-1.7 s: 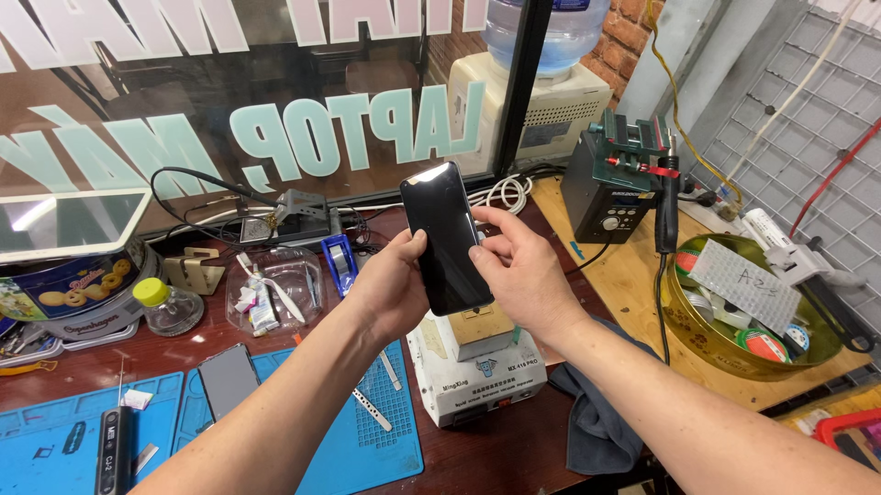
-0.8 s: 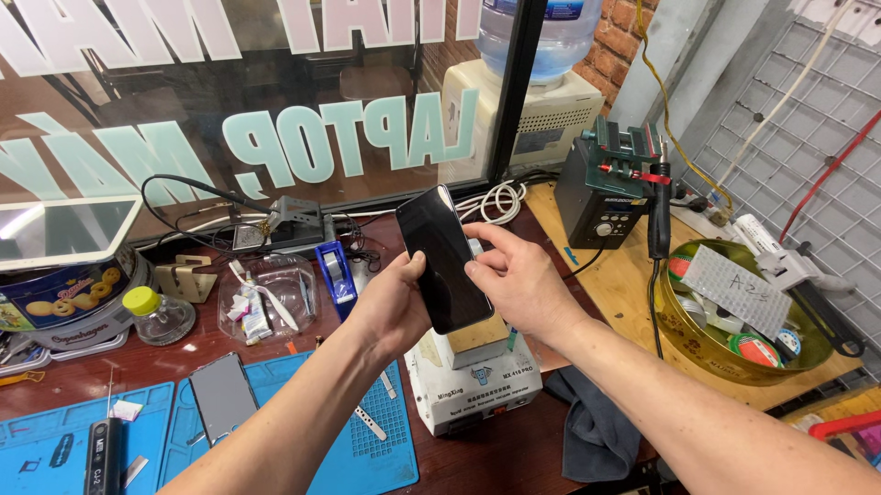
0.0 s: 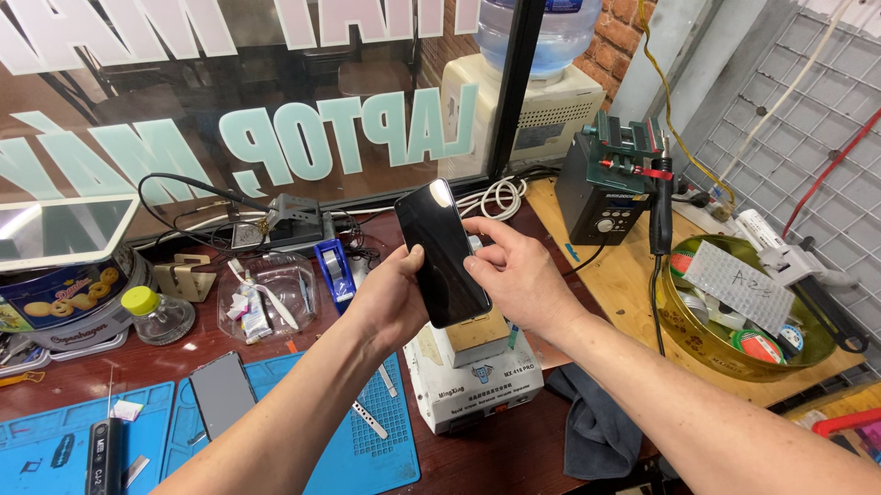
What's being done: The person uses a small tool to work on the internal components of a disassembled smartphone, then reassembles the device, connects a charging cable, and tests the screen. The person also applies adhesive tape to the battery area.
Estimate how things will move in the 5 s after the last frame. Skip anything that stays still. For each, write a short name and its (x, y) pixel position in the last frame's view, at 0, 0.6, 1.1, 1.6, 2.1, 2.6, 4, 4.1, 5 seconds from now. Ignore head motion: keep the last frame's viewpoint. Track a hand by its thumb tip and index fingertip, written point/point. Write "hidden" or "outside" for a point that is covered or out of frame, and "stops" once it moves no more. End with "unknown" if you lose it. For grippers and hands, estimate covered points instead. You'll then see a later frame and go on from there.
black OPPO smartphone with exposed battery: (443, 253) (444, 254) (446, 255) (446, 253) (446, 254) (440, 256) (425, 267) (426, 269) (415, 264)
left hand: (416, 246)/(445, 237) (418, 244)/(447, 235) (420, 246)/(445, 238) (420, 244)/(446, 236) (420, 245)/(446, 237) (432, 232)/(458, 241) (424, 239)/(433, 238) (423, 240)/(432, 237) (431, 249)/(402, 224)
right hand: (468, 263)/(458, 228) (470, 263)/(462, 227) (471, 264)/(463, 228) (472, 262)/(465, 226) (470, 263)/(463, 227) (447, 234)/(444, 211) (429, 238)/(434, 232) (429, 237)/(437, 232) (441, 235)/(439, 240)

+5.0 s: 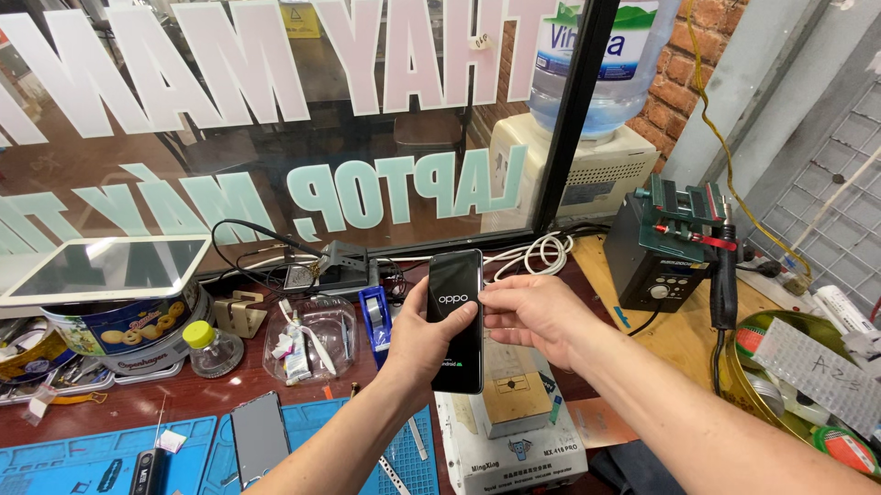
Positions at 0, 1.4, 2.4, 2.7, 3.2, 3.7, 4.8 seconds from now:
black OPPO smartphone with exposed battery: (456, 320) (465, 310) (470, 312) (470, 314) (467, 316) (473, 319) (476, 317)
left hand: (473, 308)/(446, 279) (464, 283)/(477, 277) (474, 285)/(472, 276) (475, 286)/(470, 277) (470, 286)/(470, 279) (477, 289)/(480, 283) (487, 289)/(472, 280)
right hand: (484, 294)/(481, 298) (485, 279)/(485, 250) (486, 279)/(486, 257) (485, 281)/(483, 264) (481, 281)/(484, 254) (485, 282)/(481, 265) (493, 283)/(492, 268)

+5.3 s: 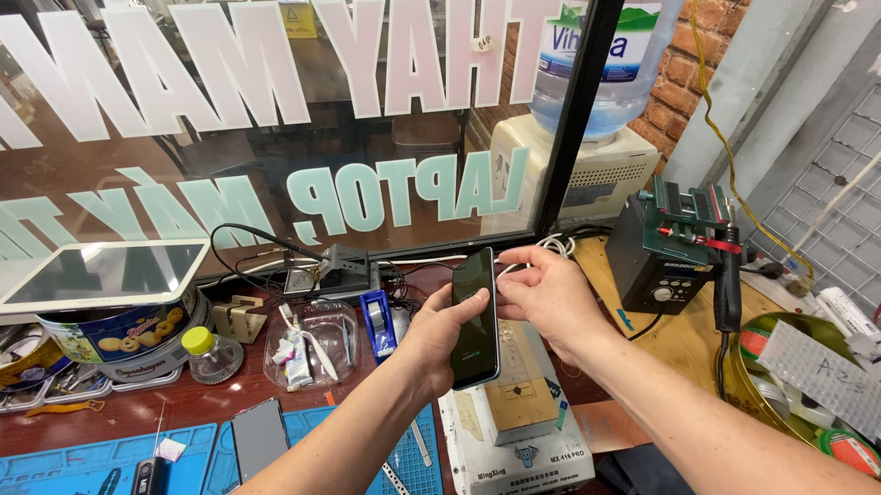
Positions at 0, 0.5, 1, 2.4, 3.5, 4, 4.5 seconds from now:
black OPPO smartphone with exposed battery: (475, 318) (479, 315) (479, 318) (431, 304) (409, 309) (402, 310) (425, 310)
thin clear plastic pry sheet: hidden hidden hidden (472, 269) (446, 284) (426, 283) hidden
left hand: (485, 291)/(477, 282) (491, 289)/(478, 282) (491, 290)/(482, 281) (403, 271)/(447, 274) (408, 282)/(421, 287) (390, 268)/(421, 284) (422, 273)/(429, 268)
right hand: (501, 280)/(496, 262) (499, 285)/(498, 254) (500, 289)/(501, 258) (483, 268)/(482, 271) (459, 281)/(459, 288) (436, 286)/(431, 280) (434, 265)/(429, 247)

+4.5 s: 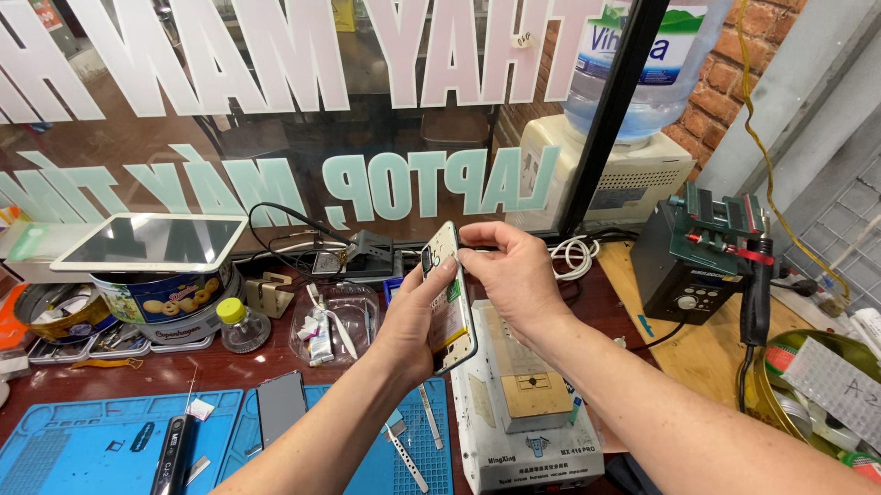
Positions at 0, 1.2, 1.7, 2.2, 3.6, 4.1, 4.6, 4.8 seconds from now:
left hand: (449, 259)/(456, 257) (471, 268)/(457, 265) (468, 273)/(453, 267) (478, 282)/(443, 256) (456, 258)/(439, 250) (466, 266)/(423, 249) (464, 269)/(425, 255) (462, 270)/(424, 256)
right hand: (461, 253)/(457, 236) (474, 263)/(472, 251) (476, 271)/(474, 258) (482, 276)/(484, 260) (477, 255)/(467, 245) (475, 260)/(470, 256) (473, 263)/(470, 261) (470, 268)/(469, 269)

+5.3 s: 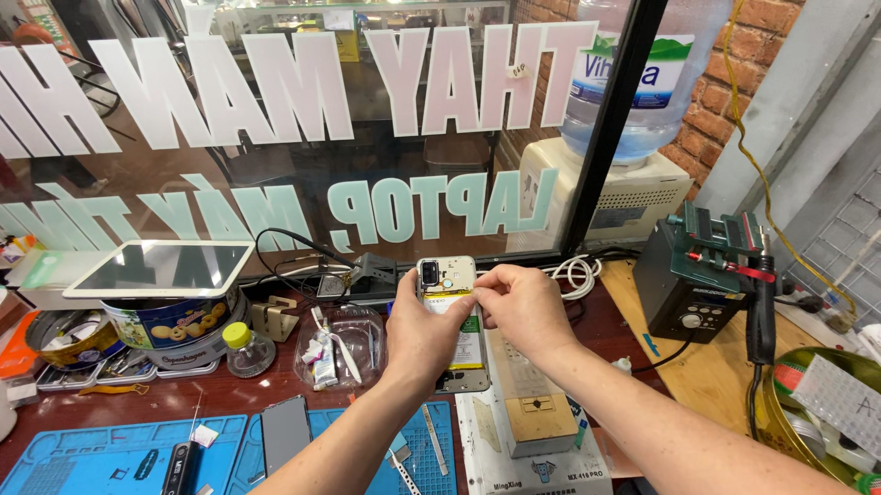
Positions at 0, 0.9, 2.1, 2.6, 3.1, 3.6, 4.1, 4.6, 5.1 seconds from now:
black OPPO smartphone with exposed battery: (453, 325) (446, 312) (442, 321) (411, 328) (413, 332) (415, 335) stops
thin clear plastic pry sheet: hidden (481, 289) (497, 291) (481, 303) (467, 304) (462, 296) (466, 308) (473, 311) (476, 312)
left hand: (471, 299)/(420, 269) (456, 289)/(412, 265) (439, 294)/(445, 301) (395, 277)/(454, 300) (362, 288)/(442, 296) (372, 284)/(445, 300) stops
right hand: (477, 288)/(472, 287) (488, 287)/(483, 274) (506, 284)/(500, 294) (493, 306)/(496, 298) (477, 306)/(490, 314) (466, 304)/(465, 317) (465, 321)/(475, 326) (470, 326)/(458, 331) (493, 302)/(488, 317)

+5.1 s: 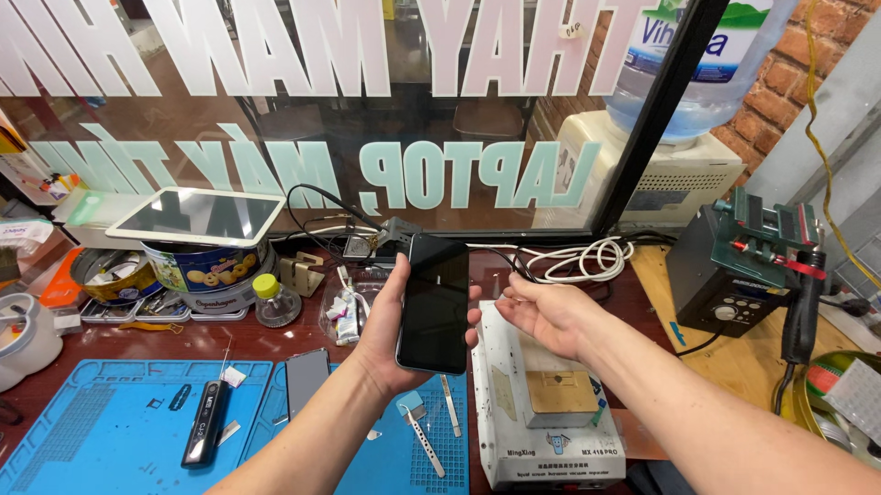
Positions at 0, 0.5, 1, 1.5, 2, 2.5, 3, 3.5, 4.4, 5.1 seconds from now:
black OPPO smartphone with exposed battery: (434, 304) (424, 305) (422, 305) (428, 296) (445, 295) (445, 298) (427, 296) (414, 297) (434, 284) (449, 294)
thin clear plastic pry sheet: (498, 283) (490, 278) (466, 281) (465, 290) (488, 281) (491, 276) (474, 280) (466, 290) hidden hidden
left hand: (398, 250)/(468, 273) (386, 255)/(455, 275) (384, 257)/(447, 277) (386, 250)/(454, 271) (402, 247)/(466, 265) (407, 249)/(474, 262) (392, 250)/(458, 270) (377, 254)/(440, 264) (412, 252)/(448, 264) (422, 269)/(440, 259)
right hand: (517, 275)/(510, 289) (493, 292)/(484, 286) (475, 276)/(471, 279) (471, 292)/(467, 287) (493, 285)/(479, 286) (501, 278)/(494, 276) (480, 287)/(471, 296) (472, 293)/(477, 308) (455, 289)/(442, 260) (467, 303)/(464, 266)

